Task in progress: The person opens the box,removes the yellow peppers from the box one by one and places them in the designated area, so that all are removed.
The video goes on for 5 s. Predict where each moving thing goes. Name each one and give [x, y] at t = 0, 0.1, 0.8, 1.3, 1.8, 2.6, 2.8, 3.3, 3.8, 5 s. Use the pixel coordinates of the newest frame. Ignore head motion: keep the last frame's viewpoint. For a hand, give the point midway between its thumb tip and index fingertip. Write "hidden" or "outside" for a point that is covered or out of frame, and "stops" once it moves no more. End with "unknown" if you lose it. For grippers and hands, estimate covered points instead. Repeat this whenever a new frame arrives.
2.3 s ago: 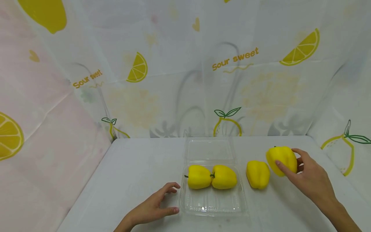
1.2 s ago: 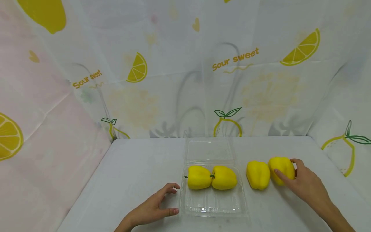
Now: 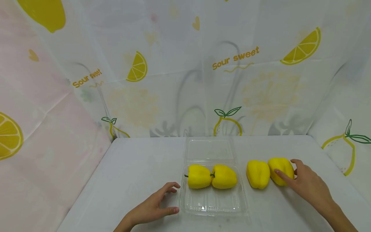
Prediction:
right hand: [283, 167] [284, 167] [278, 164] [267, 163] [257, 164] [243, 168] [239, 169] [232, 171] [225, 173] [219, 176]

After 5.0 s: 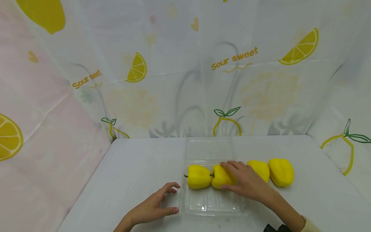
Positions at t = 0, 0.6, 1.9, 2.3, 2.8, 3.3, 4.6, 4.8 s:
yellow bell pepper: [224, 177] [224, 177] [227, 174] [231, 173] [236, 174] [243, 176] [260, 187] [262, 188]
right hand: [218, 176] [218, 177] [221, 174] [225, 173] [230, 174] [237, 177] [256, 186] [258, 186]

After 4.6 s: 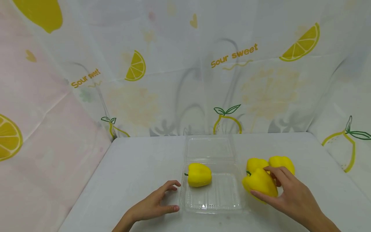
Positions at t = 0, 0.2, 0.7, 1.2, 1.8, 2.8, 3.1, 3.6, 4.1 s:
yellow bell pepper: [260, 185] [262, 186] [267, 190] [269, 196] [267, 200] stops
right hand: [256, 185] [258, 184] [263, 187] [267, 191] [265, 194] [263, 189] [263, 193] [261, 183] [248, 180]

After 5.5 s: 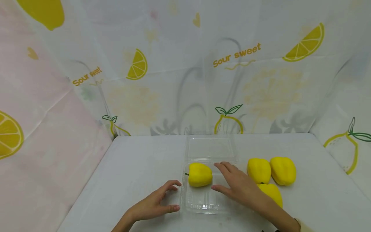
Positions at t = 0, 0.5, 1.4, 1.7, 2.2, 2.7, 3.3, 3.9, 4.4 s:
yellow bell pepper: [201, 175] [201, 175] [201, 175] [200, 175] [200, 174] [199, 175] [201, 176] [207, 174] [213, 173]
right hand: [210, 177] [202, 178] [197, 176] [196, 176] [195, 175] [195, 176] [198, 177] [204, 176] [209, 173]

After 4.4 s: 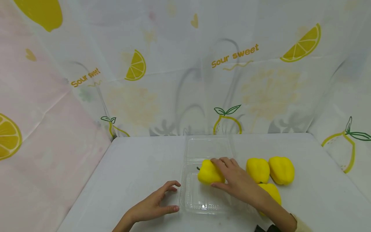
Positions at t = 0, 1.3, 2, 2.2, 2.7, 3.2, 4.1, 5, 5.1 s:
yellow bell pepper: [212, 173] [235, 170] [245, 171] [249, 171] [258, 171] [269, 171] [287, 179] [297, 191] [296, 193]
right hand: [208, 173] [232, 171] [242, 173] [246, 172] [257, 171] [267, 171] [285, 177] [297, 191] [297, 193]

